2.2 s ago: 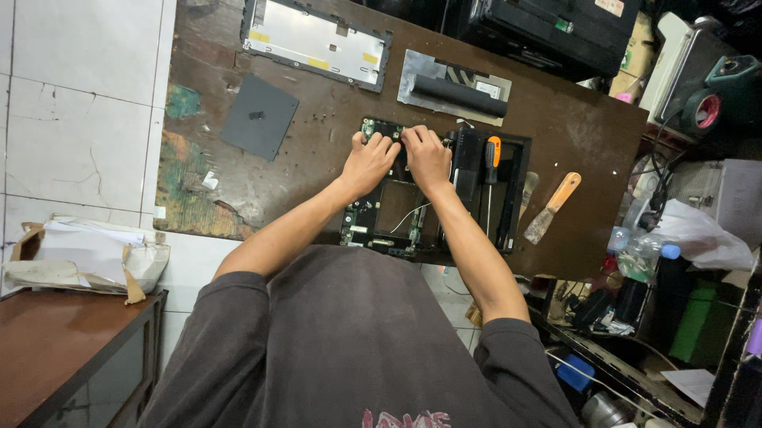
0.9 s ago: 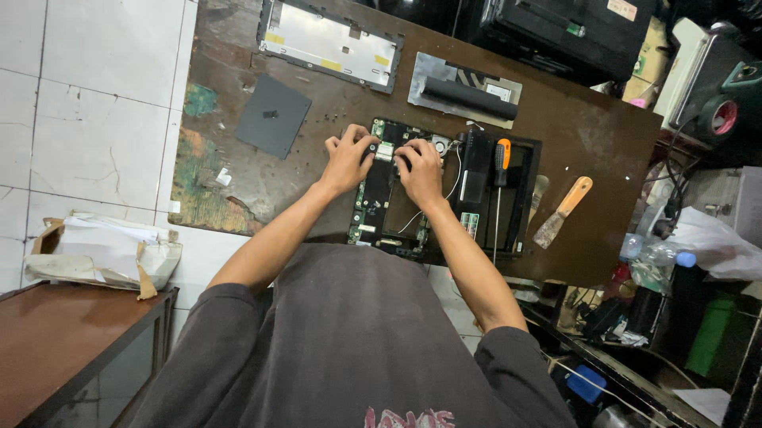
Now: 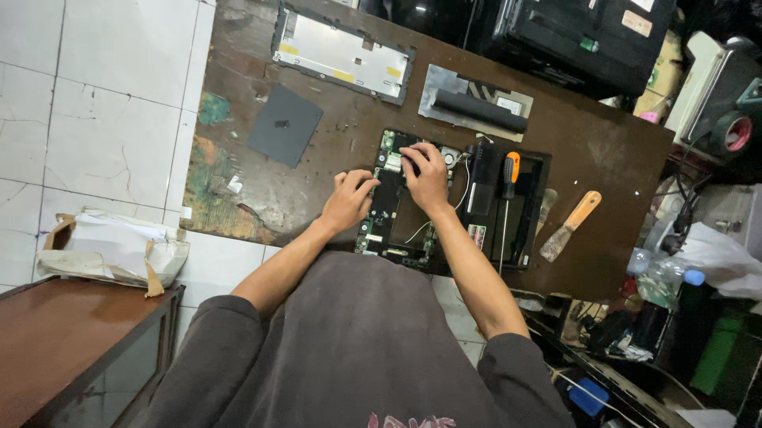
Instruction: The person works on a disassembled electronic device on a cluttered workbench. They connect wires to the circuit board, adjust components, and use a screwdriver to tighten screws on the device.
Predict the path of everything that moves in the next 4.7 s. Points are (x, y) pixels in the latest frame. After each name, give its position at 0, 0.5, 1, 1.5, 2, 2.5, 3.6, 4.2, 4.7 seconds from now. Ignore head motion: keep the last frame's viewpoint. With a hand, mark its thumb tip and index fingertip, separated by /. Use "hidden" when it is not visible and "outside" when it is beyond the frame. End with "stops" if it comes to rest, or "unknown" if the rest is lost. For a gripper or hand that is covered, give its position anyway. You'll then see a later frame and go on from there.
left hand: (366, 195)/(378, 183) (365, 194)/(378, 182) (365, 194)/(377, 179) (365, 195)/(378, 181) (383, 200)/(393, 188) (394, 189)/(400, 184) (402, 184)/(397, 170) (377, 183)/(380, 178) (371, 226)/(378, 219)
right hand: (403, 158)/(402, 151) (393, 152)/(393, 150) (402, 155)/(399, 152) (398, 167)/(399, 164) (401, 196)/(398, 186) (402, 204)/(401, 189) (421, 200)/(420, 194) (432, 240)/(423, 229) (422, 236)/(425, 234)

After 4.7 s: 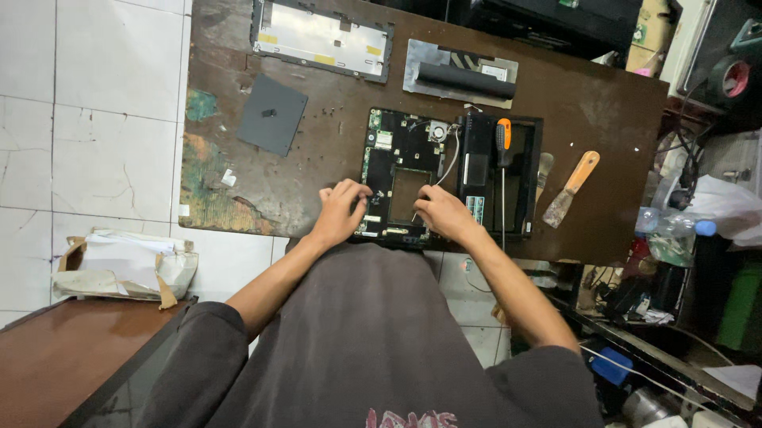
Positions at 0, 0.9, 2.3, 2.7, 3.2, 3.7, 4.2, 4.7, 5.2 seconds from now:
thin white cable with connector: (445, 175) (434, 171) (419, 109) (411, 118) (414, 133) (414, 143) (411, 145) (411, 144) (406, 148)
left hand: (364, 204)/(371, 196) (388, 204)/(395, 191) (386, 164)/(384, 154) (387, 172)/(383, 168) (379, 186)/(388, 175) (377, 194)/(381, 191) (377, 195)/(383, 190) (377, 196)/(396, 165) (378, 195)/(392, 164)
right hand: (418, 212)/(421, 210) (408, 192)/(410, 194) (390, 174)/(395, 175) (394, 172)/(395, 172) (393, 173)/(395, 172) (391, 172)/(394, 172) (417, 158)/(418, 145) (407, 154)/(416, 145) (406, 149)/(415, 149)

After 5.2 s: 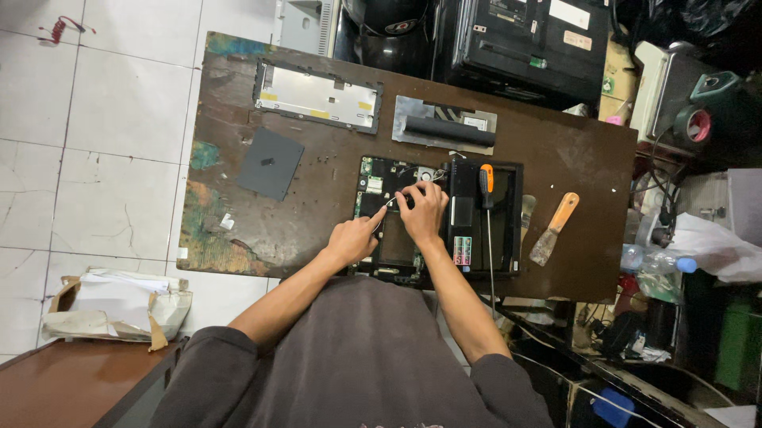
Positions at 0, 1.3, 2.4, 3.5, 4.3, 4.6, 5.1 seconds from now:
left hand: (370, 239)/(383, 209) (372, 234)/(382, 216) (350, 240)/(351, 232) (370, 248)/(368, 245) (365, 246)/(364, 245) stops
right hand: (396, 195)/(405, 195) (384, 225)/(383, 217) (389, 223)/(388, 217) (376, 246)/(372, 243) stops

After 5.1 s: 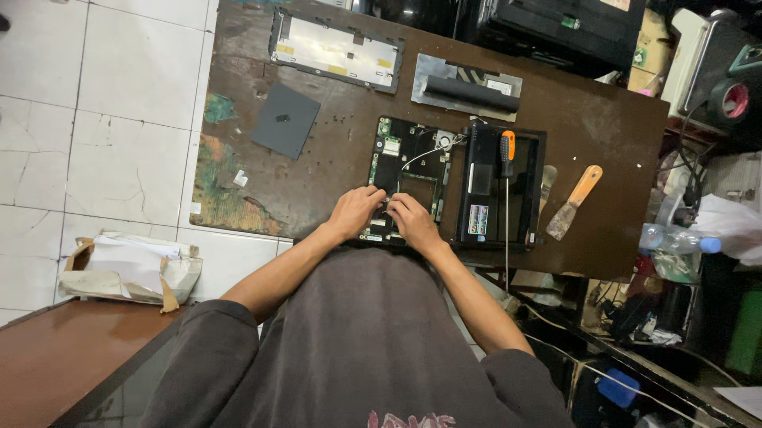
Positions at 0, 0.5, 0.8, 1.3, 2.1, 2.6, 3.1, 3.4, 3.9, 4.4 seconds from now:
right hand: (388, 210)/(389, 208) (387, 210)/(389, 209) (389, 210)/(391, 210) (390, 210)/(391, 209) (384, 211)/(384, 202) (388, 212)/(390, 206) (390, 194)/(392, 188) (388, 193)/(394, 191) (392, 191)/(397, 188) (392, 207)/(385, 193)

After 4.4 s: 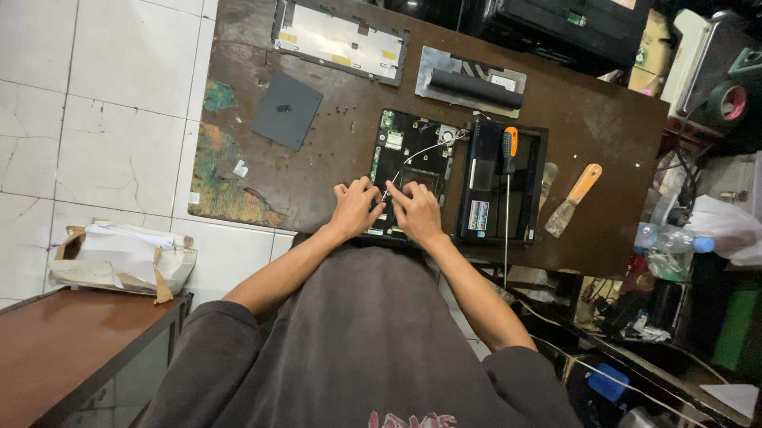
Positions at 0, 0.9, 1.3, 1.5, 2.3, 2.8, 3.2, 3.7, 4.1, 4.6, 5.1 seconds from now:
thin white cable with connector: (408, 158) (406, 161) (406, 162) (407, 159) (416, 168) (425, 172) stops
left hand: (382, 208)/(376, 203) (371, 219)/(373, 209) (364, 220)/(364, 203) (365, 221)/(367, 207) (375, 210)/(380, 197) (384, 197)/(381, 197) (379, 190)/(377, 183) (382, 189)/(381, 185) (382, 186)/(381, 181) stops
right hand: (394, 202)/(387, 188) (403, 210)/(399, 204) (378, 207)/(375, 203) (381, 202)/(380, 201) (393, 205)/(392, 204) (391, 203)/(391, 203) (388, 199)/(389, 197) (384, 202)/(387, 200) (389, 205)/(390, 202) (387, 216)/(387, 213) (379, 202)/(381, 201)

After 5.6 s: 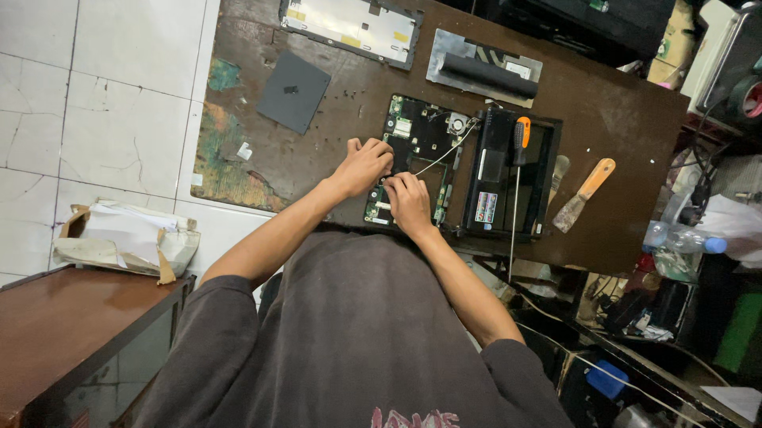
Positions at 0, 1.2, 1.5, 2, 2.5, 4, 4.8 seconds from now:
left hand: (388, 174)/(385, 168) (385, 176)/(385, 169) (385, 178)/(383, 172) (384, 182)/(380, 181) (384, 184)/(378, 183) (381, 177)/(380, 177) (381, 181)/(375, 161)
right hand: (385, 186)/(386, 185) (387, 182)/(394, 172) (387, 179)/(397, 166) (388, 182)/(393, 177) stops

